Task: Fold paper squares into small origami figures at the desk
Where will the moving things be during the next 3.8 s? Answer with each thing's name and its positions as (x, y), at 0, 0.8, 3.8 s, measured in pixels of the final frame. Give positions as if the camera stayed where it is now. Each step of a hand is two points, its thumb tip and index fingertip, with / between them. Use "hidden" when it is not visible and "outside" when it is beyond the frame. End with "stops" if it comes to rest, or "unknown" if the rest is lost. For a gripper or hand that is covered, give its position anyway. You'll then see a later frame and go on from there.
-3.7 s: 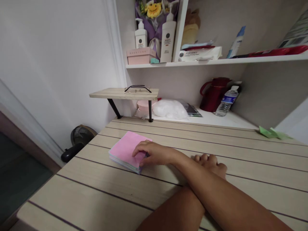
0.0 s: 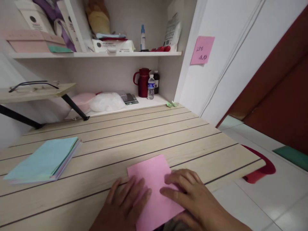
pink paper square: (154, 191) (148, 179) (151, 183)
left hand: (137, 212)/(152, 195) (135, 189)/(126, 164) (135, 206)/(133, 179)
right hand: (177, 219)/(161, 192) (165, 178)/(164, 152) (171, 187)/(162, 170)

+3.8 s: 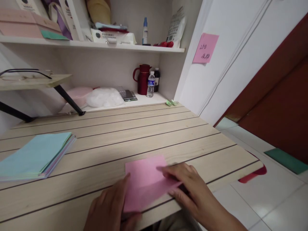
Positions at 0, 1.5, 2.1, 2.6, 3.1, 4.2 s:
pink paper square: (148, 182) (150, 170) (150, 170) (148, 192) (143, 176) (138, 170)
left hand: (131, 206)/(130, 178) (151, 206)/(159, 178) (148, 194)/(160, 176) unknown
right hand: (170, 188)/(161, 169) (178, 164)/(172, 152) (172, 220)/(158, 172) (166, 217)/(154, 195) (160, 177)/(155, 182) (148, 159)/(153, 159)

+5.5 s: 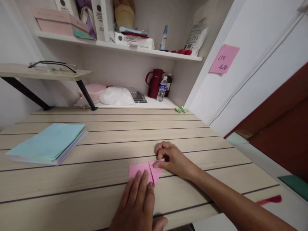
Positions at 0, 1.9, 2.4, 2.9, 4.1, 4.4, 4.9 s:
pink paper square: (145, 173) (149, 170) (148, 172) (147, 175) (159, 176) (158, 176) (159, 173)
right hand: (153, 166)/(163, 164) (167, 203)/(156, 174) (168, 159)/(165, 152) (158, 168)/(167, 169) (149, 172)/(152, 169) (149, 169)/(151, 164) (173, 169)/(160, 152)

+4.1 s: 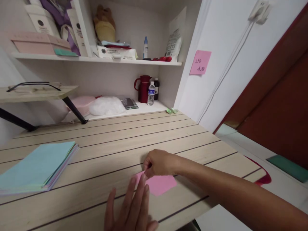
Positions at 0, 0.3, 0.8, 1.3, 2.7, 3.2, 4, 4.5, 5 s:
pink paper square: (155, 182) (155, 183) (155, 179) (151, 180) (148, 178) (149, 174) (149, 176) (150, 180) (134, 142)
left hand: (149, 209)/(149, 190) (153, 217)/(150, 191) (156, 218)/(152, 192) (156, 215)/(155, 192) (153, 211)/(159, 184) (146, 202)/(155, 187) (155, 202)/(158, 188) (143, 203)/(156, 189) unknown
right hand: (145, 180)/(148, 177) (145, 177)/(147, 172) (167, 173)/(153, 159) (164, 186)/(160, 185) (150, 177)/(159, 168) (170, 199)/(159, 171) (169, 173)/(163, 167) (156, 181)/(158, 173) (136, 139)/(144, 139)

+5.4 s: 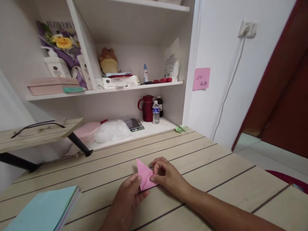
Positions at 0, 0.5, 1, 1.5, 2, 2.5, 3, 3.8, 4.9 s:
pink paper square: (145, 176) (147, 168) (148, 172) (143, 173) (153, 184) (158, 188) (160, 189) (153, 182) (151, 180)
left hand: (144, 176)/(146, 174) (146, 178)/(144, 174) (144, 176)/(143, 179) (139, 176)/(135, 187) (147, 181)/(143, 191) (149, 182)/(144, 197) (152, 183)/(146, 198) (148, 182)/(143, 189) (145, 182)/(142, 192)
right hand: (150, 179)/(156, 177) (150, 171)/(159, 171) (148, 178)/(159, 176) (161, 160)/(158, 162) (163, 168)/(155, 164) (161, 172)/(155, 164) (160, 167)/(156, 164) (161, 171)/(156, 162) (155, 187)/(151, 164)

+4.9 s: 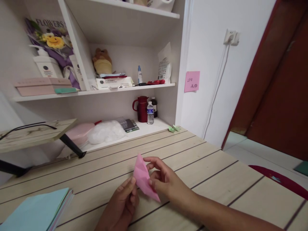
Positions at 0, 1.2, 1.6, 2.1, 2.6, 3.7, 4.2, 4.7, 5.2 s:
pink paper square: (143, 178) (148, 184) (148, 181) (155, 190) (150, 195) (152, 201) (149, 203) (153, 205) (149, 207)
left hand: (137, 179)/(134, 189) (140, 182)/(137, 196) (142, 181)/(138, 193) (150, 188)/(147, 178) (144, 186)/(140, 178) (149, 209)/(151, 190) (135, 212)/(135, 182) (145, 227)/(152, 204) (132, 203)/(130, 209)
right hand: (146, 183)/(144, 162) (149, 178)/(145, 163) (150, 184)/(145, 165) (157, 187)/(156, 185) (152, 188)/(153, 186) (159, 190)/(149, 185) (158, 192)/(151, 194) (163, 201)/(153, 196) (152, 204)/(145, 200)

